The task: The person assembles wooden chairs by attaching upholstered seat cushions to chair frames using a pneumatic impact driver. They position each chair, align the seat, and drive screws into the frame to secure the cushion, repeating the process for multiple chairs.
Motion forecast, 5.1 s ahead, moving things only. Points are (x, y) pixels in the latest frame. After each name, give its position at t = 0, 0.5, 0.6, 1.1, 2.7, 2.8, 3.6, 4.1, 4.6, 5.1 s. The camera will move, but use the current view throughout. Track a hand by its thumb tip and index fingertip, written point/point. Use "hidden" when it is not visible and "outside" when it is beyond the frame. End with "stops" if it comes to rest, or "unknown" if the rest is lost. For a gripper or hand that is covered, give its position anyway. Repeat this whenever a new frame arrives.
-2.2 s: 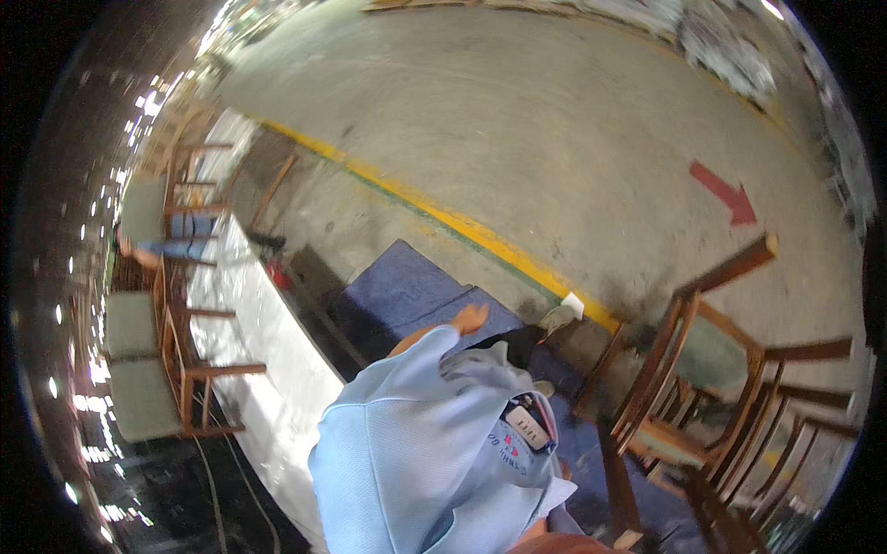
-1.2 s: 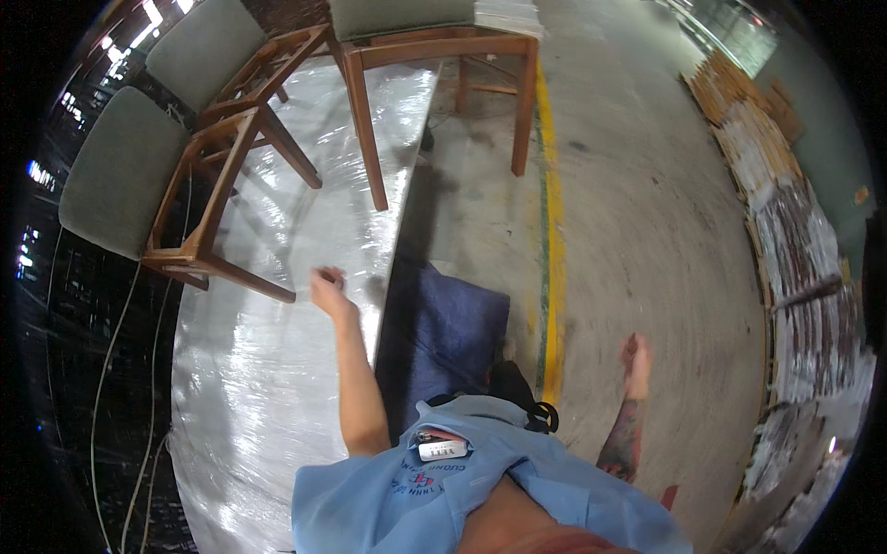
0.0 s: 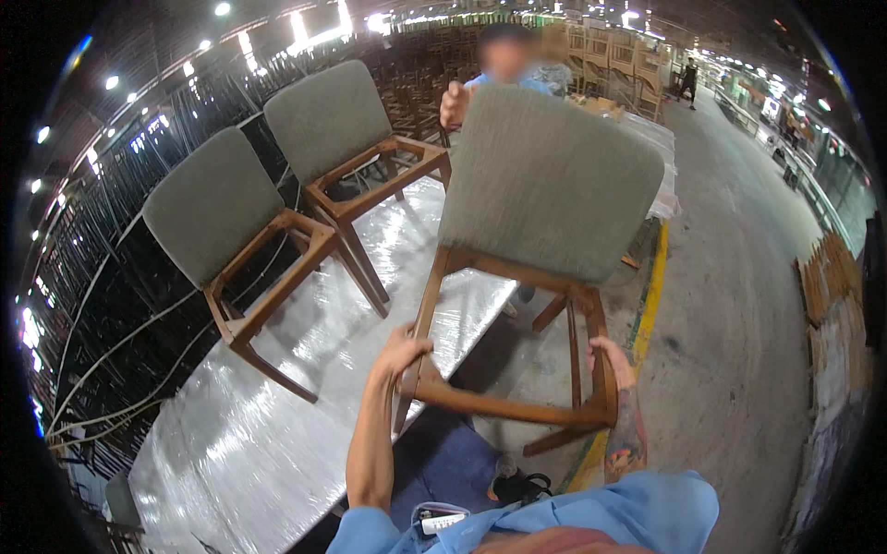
wooden chair with grey upholstered back: (520, 277) (401, 443) (346, 476) (147, 550) (151, 530) (151, 529) (152, 528) (148, 526) stops
left hand: (425, 345)/(420, 332) (330, 535)/(311, 501) outside unknown
right hand: (588, 340)/(587, 349) (549, 432)/(542, 430) (526, 436)/(514, 432) (268, 494)/(256, 483) (134, 519)/(142, 517) stops

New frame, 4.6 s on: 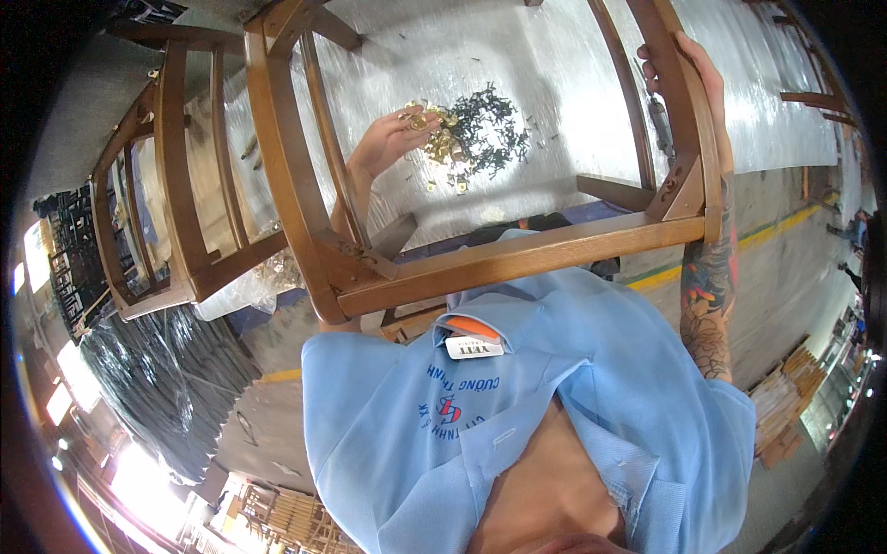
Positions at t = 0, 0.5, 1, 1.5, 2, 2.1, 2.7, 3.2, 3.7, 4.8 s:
wooden chair with grey upholstered back: (471, 35) (475, 26) outside outside stops
small brass bracket: hidden hidden hidden hidden (387, 87) (431, 84) outside outside outside outside
small brass bracket: hidden hidden hidden hidden (319, 208) (372, 183) (390, 103) (377, 110) hidden (279, 74)
left hand: (409, 121)/(424, 109) (398, 129)/(404, 116) (275, 145)/(288, 135) (284, 149)/(306, 135) (393, 127)/(407, 131) (449, 119)/(452, 128) (412, 95)/(419, 65) (420, 89)/(418, 81) (400, 82)/(408, 71) (284, 101)/(287, 86)
right hand: (680, 37)/(646, 35) (676, 34)/(642, 31) (666, 26)/(635, 29) (680, 24)/(661, 37) (526, 56)/(492, 5) (470, 95)/(445, 65) outside outside outside outside

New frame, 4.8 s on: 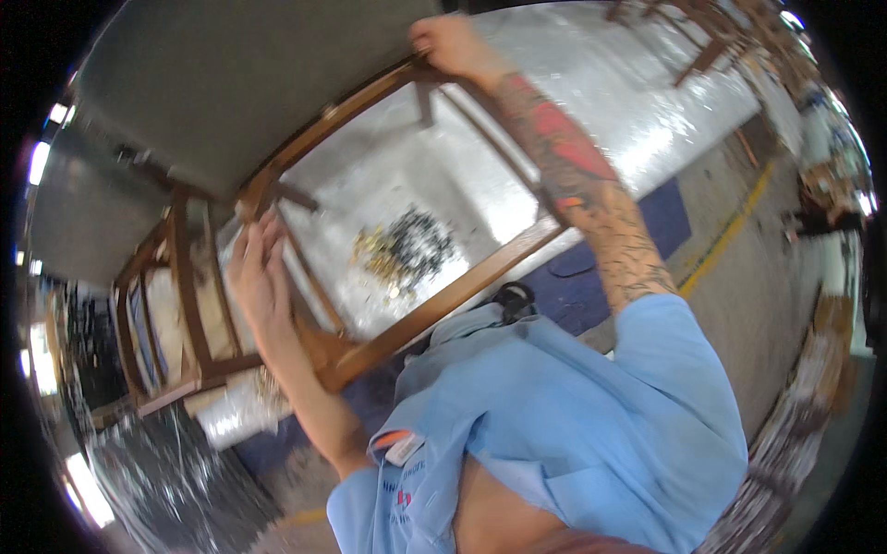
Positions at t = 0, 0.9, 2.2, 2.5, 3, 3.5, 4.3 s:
grey pneumatic driver: hidden (550, 171) hidden hidden (557, 192) stops
small brass bracket: (244, 209) (237, 194) (270, 133) stops
small brass bracket: (417, 53) (444, 41) (449, 37) (459, 22) stops
left hand: (250, 228)/(253, 220) (243, 187)/(239, 187) (285, 220)/(294, 216) (391, 255)/(398, 251) (482, 278)/(486, 280) (499, 244)/(502, 246) (495, 256)/(499, 256)
right hand: (424, 45)/(423, 42) (449, 36)/(470, 37) (422, 49)/(437, 68) (519, 136)/(529, 140) (542, 193)/(552, 178) (543, 200)/(556, 180) (545, 203)/(552, 195)

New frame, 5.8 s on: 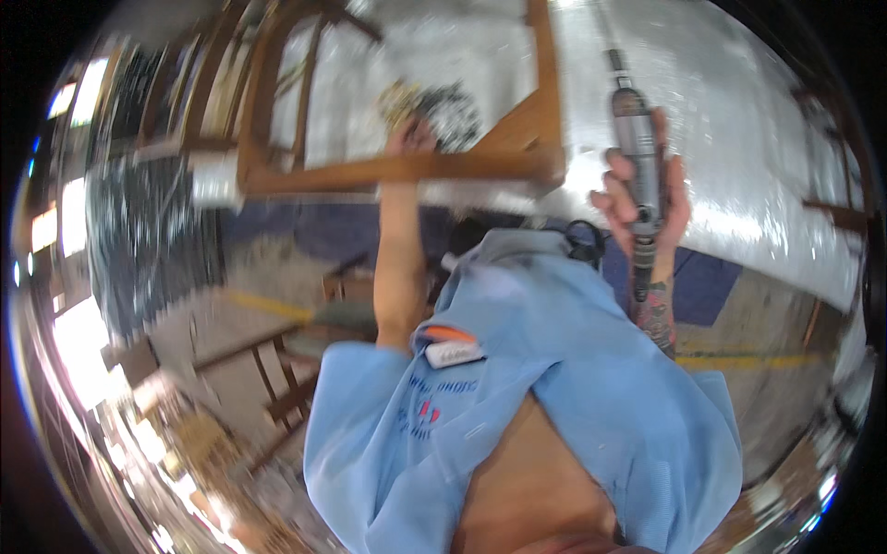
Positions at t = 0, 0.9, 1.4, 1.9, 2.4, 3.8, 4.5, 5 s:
grey pneumatic driver: (638, 159) (597, 153) (542, 134) (524, 133) (527, 134) (574, 38) (570, 35) (564, 27)
handful of small black screws: (413, 133) (433, 69) (494, 17) (509, 4) (510, 4) hidden hidden hidden
left hand: (416, 109)/(423, 110) (414, 38)/(422, 43) outside outside outside outside outside outside
right hand: (678, 160)/(649, 112) (640, 132)/(591, 97) (577, 107)/(540, 83) (557, 104)/(531, 78) (569, 108)/(536, 78) outside outside outside

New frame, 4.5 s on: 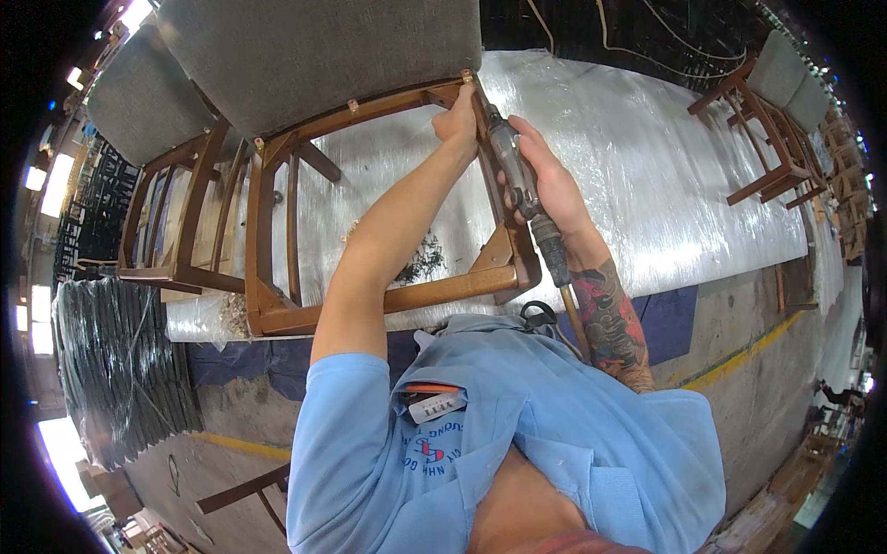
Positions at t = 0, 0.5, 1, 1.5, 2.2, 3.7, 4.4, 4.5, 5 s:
grey pneumatic driver: (517, 173) (512, 168) (479, 167) (487, 169) (486, 165) (484, 161) (483, 163) (485, 164) (441, 219)
handful of small black screws: hidden hidden hidden hidden hidden hidden (463, 144) (459, 146) (376, 151)
left hand: (470, 86)/(468, 108) (465, 87)/(466, 109) (467, 87)/(470, 114) (468, 87)/(472, 114) (468, 85)/(472, 111) (469, 88)/(474, 118) (460, 106)/(465, 129) (455, 115)/(462, 136) (380, 132)/(393, 134)
right hand: (526, 137)/(507, 121) (518, 133)/(500, 118) (489, 127)/(466, 123) (498, 127)/(481, 140) (497, 125)/(478, 138) (493, 120)/(475, 131) (494, 123)/(474, 133) (496, 124)/(475, 134) (449, 179)/(432, 191)

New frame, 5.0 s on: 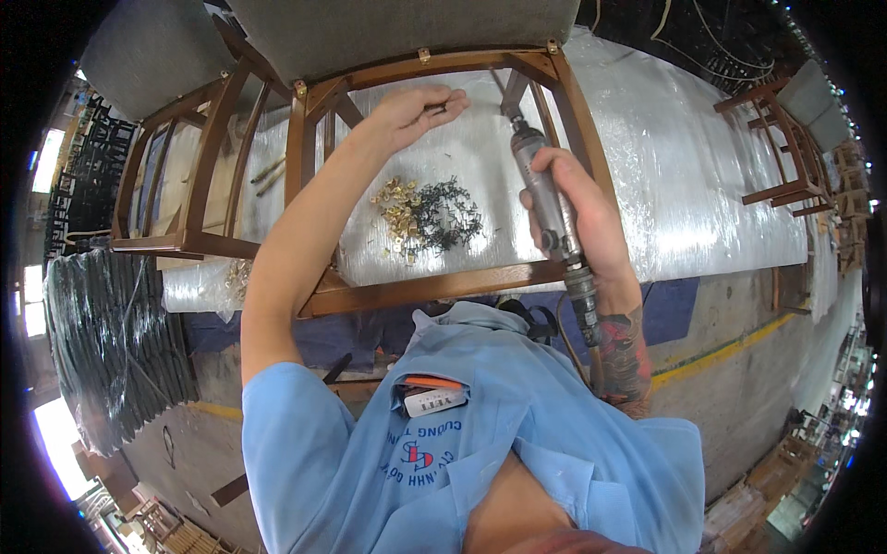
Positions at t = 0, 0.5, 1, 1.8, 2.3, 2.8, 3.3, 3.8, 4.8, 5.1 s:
grey pneumatic driver: (546, 198) (502, 230) (498, 239) (472, 229) (472, 187) (457, 175) (458, 163) (460, 156) stops
small brass bracket: (424, 54) (424, 54) (424, 54) (424, 54) (424, 54) (424, 54) (425, 53) (440, 49) stops
left hand: (444, 90)/(455, 93) (453, 72)/(462, 80) (454, 64)/(460, 73) (444, 62)/(449, 73) (438, 64)/(442, 82) (441, 58)/(442, 79) (440, 58)/(443, 76) stops
right hand: (561, 158)/(537, 166) (517, 196)/(492, 205) (509, 209)/(484, 215) (477, 194)/(456, 200) (481, 148)/(456, 153) (464, 132)/(442, 139) (468, 117)/(445, 128) (465, 109)/(445, 119) (458, 103)/(444, 115) (459, 103)/(443, 117)

